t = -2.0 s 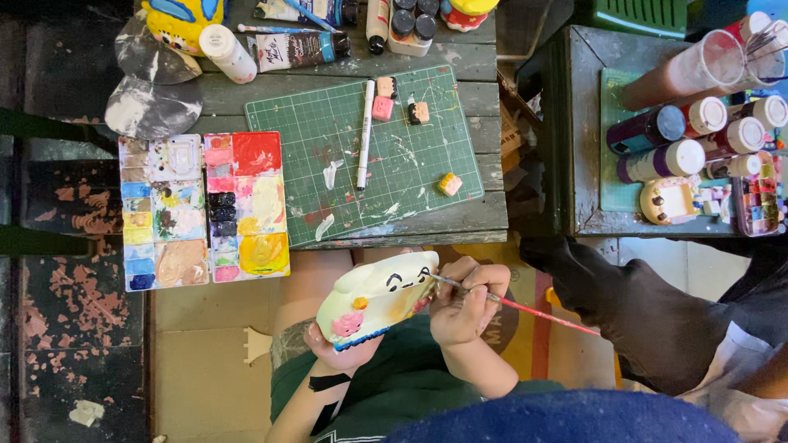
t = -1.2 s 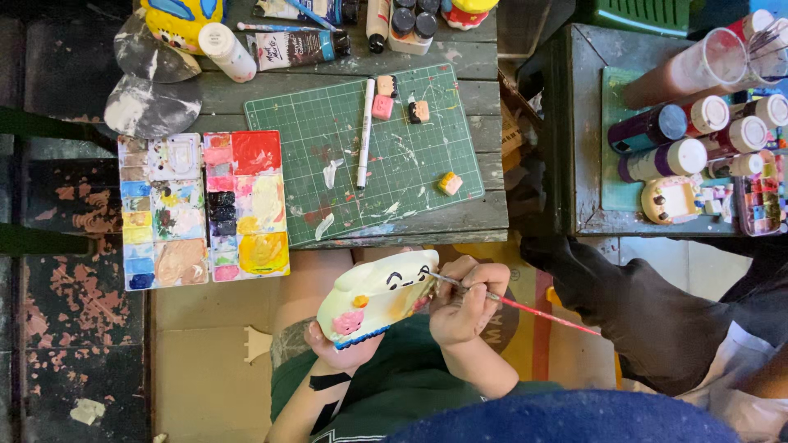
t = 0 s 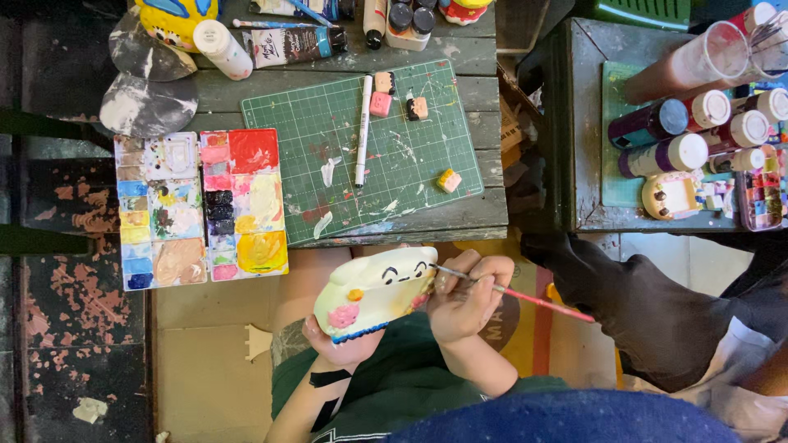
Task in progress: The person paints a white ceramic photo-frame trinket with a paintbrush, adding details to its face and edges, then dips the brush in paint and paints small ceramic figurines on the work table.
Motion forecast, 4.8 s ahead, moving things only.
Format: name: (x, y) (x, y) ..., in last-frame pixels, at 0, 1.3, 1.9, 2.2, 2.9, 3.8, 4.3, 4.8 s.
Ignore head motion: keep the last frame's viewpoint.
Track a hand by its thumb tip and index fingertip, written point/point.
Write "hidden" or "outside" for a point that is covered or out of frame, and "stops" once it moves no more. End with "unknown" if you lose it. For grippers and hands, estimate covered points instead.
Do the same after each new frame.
white ceramic photo frame with a painted face: (376, 294) (354, 241) (368, 238) (369, 246) (375, 278) stops
red-handled paintbrush: (511, 293) (461, 236) (480, 226) (483, 254) (490, 253) (488, 248) stops
left hand: (303, 317)/(365, 259) (292, 256)/(340, 213) (315, 245)/(358, 212) (313, 256)/(362, 221) (309, 294)/(378, 256) stops
right hand: (489, 275)/(478, 272) (435, 227)/(437, 221) (461, 212)/(463, 210) (438, 235)/(451, 230) (432, 246)/(446, 244) stops

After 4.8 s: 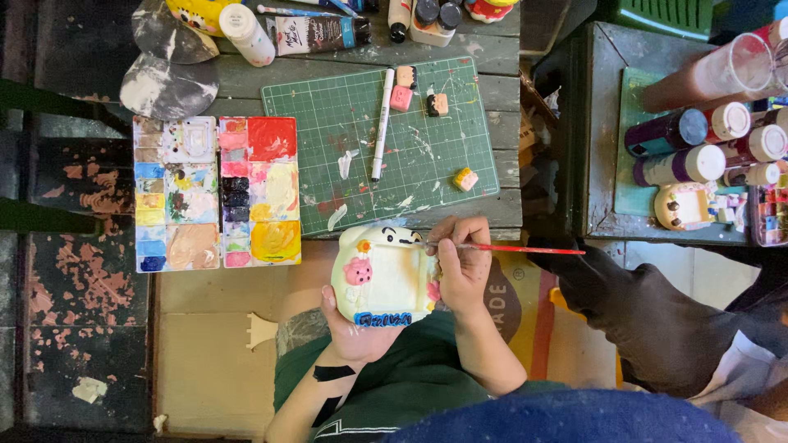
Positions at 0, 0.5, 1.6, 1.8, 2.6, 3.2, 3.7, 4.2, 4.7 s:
white ceramic photo frame with a painted face: (384, 276) (383, 275) (383, 273) (383, 274) (384, 276) (383, 274) (363, 241) (378, 201) (370, 198)
red-handled paintbrush: (499, 247) (499, 247) (501, 247) (503, 252) (497, 250) (497, 249) (516, 238) (456, 248) (448, 249)
left hand: (318, 286)/(386, 249) (317, 286)/(384, 248) (317, 282)/(383, 246) (318, 282)/(383, 247) (318, 284)/(387, 246) (317, 281)/(383, 244) (294, 241)/(366, 204) (325, 202)/(370, 172) (315, 190)/(362, 167)
right hand: (441, 241)/(455, 241) (442, 240)/(454, 240) (447, 239)/(460, 238) (444, 243)/(458, 242) (437, 243)/(450, 240) (442, 241)/(455, 240) (485, 211)/(490, 212) (449, 208)/(439, 202) (439, 207)/(431, 202)

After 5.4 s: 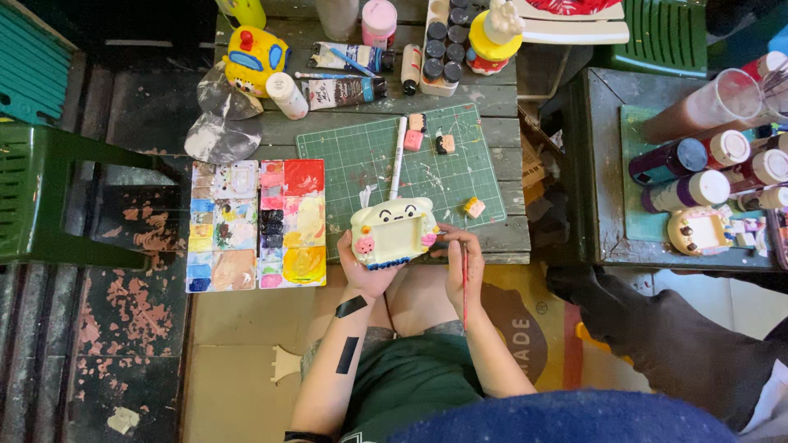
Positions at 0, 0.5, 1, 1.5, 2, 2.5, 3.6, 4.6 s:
white ceramic photo frame with a painted face: (393, 233) (395, 257) (413, 297) (418, 304) stops
red-handled paintbrush: (465, 279) (484, 278) (515, 277) (514, 267) (516, 267) (515, 267) (518, 269) (525, 271)
left hand: (342, 225)/(384, 203) (354, 263)/(392, 230) (390, 324)/(410, 243) (395, 337)/(418, 254) (403, 338)/(428, 333) (402, 339)/(434, 324) (395, 340)/(426, 314) (393, 342)/(421, 258)
right hand: (452, 240)/(446, 235) (472, 240)/(463, 230) (472, 272)/(473, 271) (468, 269)/(466, 270) (467, 268)/(465, 271) (468, 268)/(463, 270) (483, 267)/(475, 270) (476, 268)/(468, 269)

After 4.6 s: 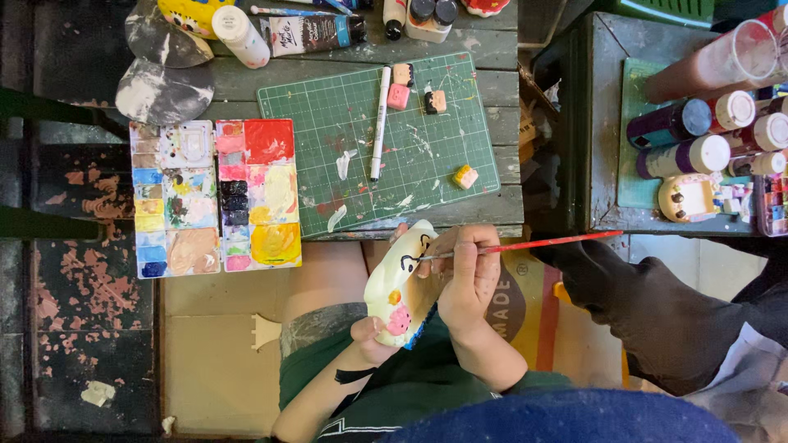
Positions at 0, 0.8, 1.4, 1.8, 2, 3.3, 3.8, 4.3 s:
white ceramic photo frame with a painted face: (401, 284) (400, 285) (391, 274) (376, 248) (366, 224) (372, 213) stops
red-handled paintbrush: (517, 246) (517, 244) (560, 267) (537, 248) (489, 244) (461, 243) stops
left hand: (377, 325)/(406, 229) (379, 322)/(406, 230) (330, 290)/(397, 223) (317, 242)/(374, 209) (310, 222)/(361, 196) (323, 212)/(332, 190) (376, 251)/(320, 184) (378, 249)/(321, 195)
right hand: (465, 243)/(457, 243) (464, 242)/(456, 242) (533, 263)/(517, 262) (489, 216)/(488, 214) (457, 204)/(451, 196) (422, 208)/(427, 197) stops

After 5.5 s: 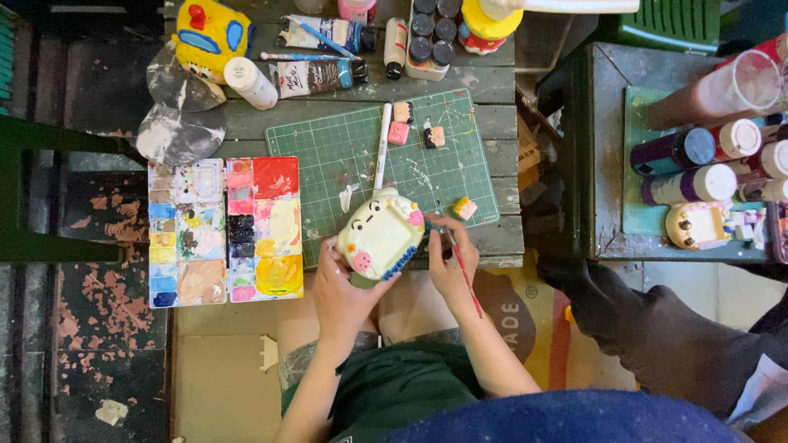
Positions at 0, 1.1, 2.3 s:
red-handled paintbrush: (462, 267) (481, 266) (504, 244)
left hand: (397, 273)/(341, 239) (364, 265)/(339, 241) (321, 274)/(318, 276)
right hand: (434, 233)/(437, 223) (466, 231)/(449, 222) (468, 221)/(473, 219)

